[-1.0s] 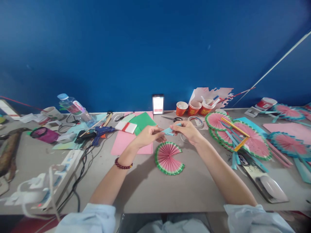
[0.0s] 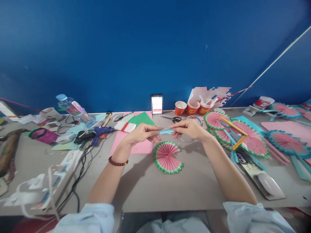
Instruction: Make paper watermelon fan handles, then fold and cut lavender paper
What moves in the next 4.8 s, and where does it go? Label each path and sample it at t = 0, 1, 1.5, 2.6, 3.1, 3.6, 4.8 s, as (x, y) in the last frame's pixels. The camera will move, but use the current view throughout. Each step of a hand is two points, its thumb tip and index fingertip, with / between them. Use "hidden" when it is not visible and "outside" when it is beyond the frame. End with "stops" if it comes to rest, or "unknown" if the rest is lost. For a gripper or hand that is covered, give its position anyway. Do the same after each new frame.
folded light blue paper strip: (166, 132) (159, 143) (159, 142) (161, 139) (166, 134) (166, 128) (166, 133)
left hand: (160, 133)/(163, 128) (170, 132)/(170, 143) (169, 131)/(167, 143) (168, 133)/(168, 142) (163, 137)/(163, 143) (154, 131)/(157, 129) (154, 132)/(155, 137)
right hand: (174, 130)/(168, 128) (171, 138)/(168, 136) (175, 134)/(171, 132) (174, 132)/(174, 132) (177, 129)/(177, 128) (182, 124)/(182, 123) (183, 124)/(183, 124)

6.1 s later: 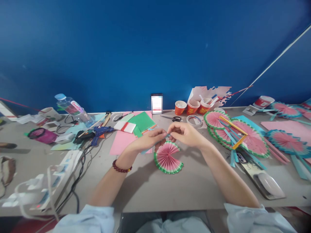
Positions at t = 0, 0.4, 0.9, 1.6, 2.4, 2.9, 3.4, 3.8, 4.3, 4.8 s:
folded light blue paper strip: (155, 146) (160, 139) (164, 135) (167, 130) (168, 128) (168, 129) (161, 144) (162, 144) (161, 146) (162, 143)
left hand: (170, 134)/(167, 140) (170, 132)/(168, 135) (167, 131)/(166, 128) (165, 132)/(173, 125) (163, 136)/(172, 121) (166, 132)/(170, 123) (173, 131)/(173, 135) (172, 131)/(172, 136) (172, 132)/(172, 135) (173, 133)/(174, 135)
right hand: (172, 135)/(169, 134) (170, 130)/(168, 129) (169, 128)/(169, 129) (173, 126)/(169, 125) (170, 126)/(167, 123) (172, 124)/(170, 123) (171, 126)/(171, 129) (170, 127)/(170, 131) (167, 128)/(170, 132) (170, 125)/(172, 129)

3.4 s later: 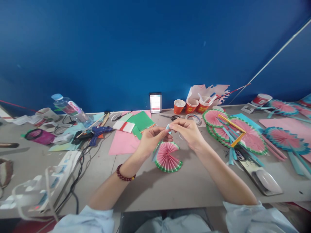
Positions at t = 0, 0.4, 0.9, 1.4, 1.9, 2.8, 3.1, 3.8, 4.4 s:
right hand: (170, 125)/(169, 128) (169, 126)/(169, 130) (166, 127)/(168, 131) (168, 125)/(171, 128) (169, 121)/(166, 127) (165, 127)/(167, 131) (167, 124)/(173, 129) (169, 122)/(174, 129) (164, 129)/(165, 131)

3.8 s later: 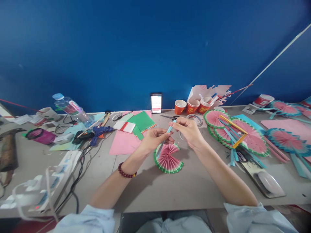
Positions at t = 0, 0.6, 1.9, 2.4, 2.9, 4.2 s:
folded light blue paper strip: (165, 139) (164, 140) (168, 134) (170, 129) (170, 129) (177, 122)
right hand: (170, 122)/(176, 129) (165, 130)/(167, 131) (168, 127)/(170, 129) (168, 124)/(173, 127) (167, 127)/(170, 131) (169, 126)/(172, 128)

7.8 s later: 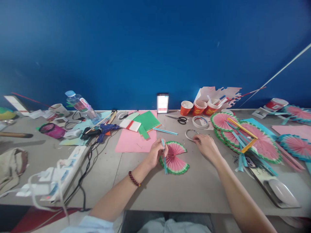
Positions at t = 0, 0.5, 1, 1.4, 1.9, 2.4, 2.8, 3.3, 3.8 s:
folded light blue paper strip: (164, 157) (164, 146) (160, 145) (164, 154) (169, 162) (166, 159) (164, 158) stops
thin roll of double-sided tape: (192, 135) (181, 136) (176, 145) (178, 150) (184, 155) (183, 155) (183, 154) (178, 152) (176, 153)
left hand: (165, 148)/(164, 146) (174, 148)/(174, 143) (169, 142)/(169, 137) (171, 151)/(173, 144) (172, 155)/(178, 147) (175, 153)/(176, 152) (172, 153)/(171, 153) (171, 151)/(165, 149) (172, 151)/(166, 150)
right hand: (195, 140)/(193, 141) (184, 144)/(184, 144) (176, 157)/(170, 144) (176, 154)/(169, 148) (180, 148)/(179, 147) (180, 148)/(177, 147) (181, 145)/(178, 144) (179, 145)/(177, 140) (169, 161)/(171, 142)

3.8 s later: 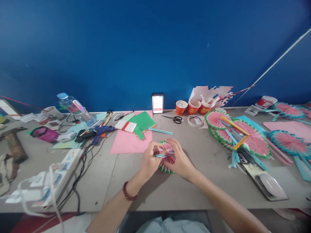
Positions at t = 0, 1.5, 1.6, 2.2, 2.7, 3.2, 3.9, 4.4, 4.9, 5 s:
folded light blue paper strip: (158, 156) (158, 154) (157, 154) (160, 168) (155, 158) (159, 162) (168, 167) (166, 151) (173, 152) (173, 152)
thin roll of double-sided tape: (169, 153) (166, 146) (167, 146) (170, 145) (190, 138) stops
short piece of white tape: hidden hidden hidden (172, 158) (165, 147) (168, 149) (176, 146) (169, 151) stops
left hand: (166, 151)/(160, 150) (164, 150)/(161, 141) (164, 150)/(163, 141) (169, 167)/(177, 166) (165, 149)/(161, 139) (168, 150)/(165, 149) (160, 145)/(161, 153) (168, 150)/(165, 146) (168, 150)/(168, 148) (169, 150)/(168, 149)
right hand: (164, 160)/(165, 142) (168, 151)/(163, 154) (168, 151)/(164, 154) (176, 143)/(173, 147) (186, 141)/(184, 138) (169, 150)/(169, 149) (176, 145)/(175, 144) (170, 150)/(168, 150) stops

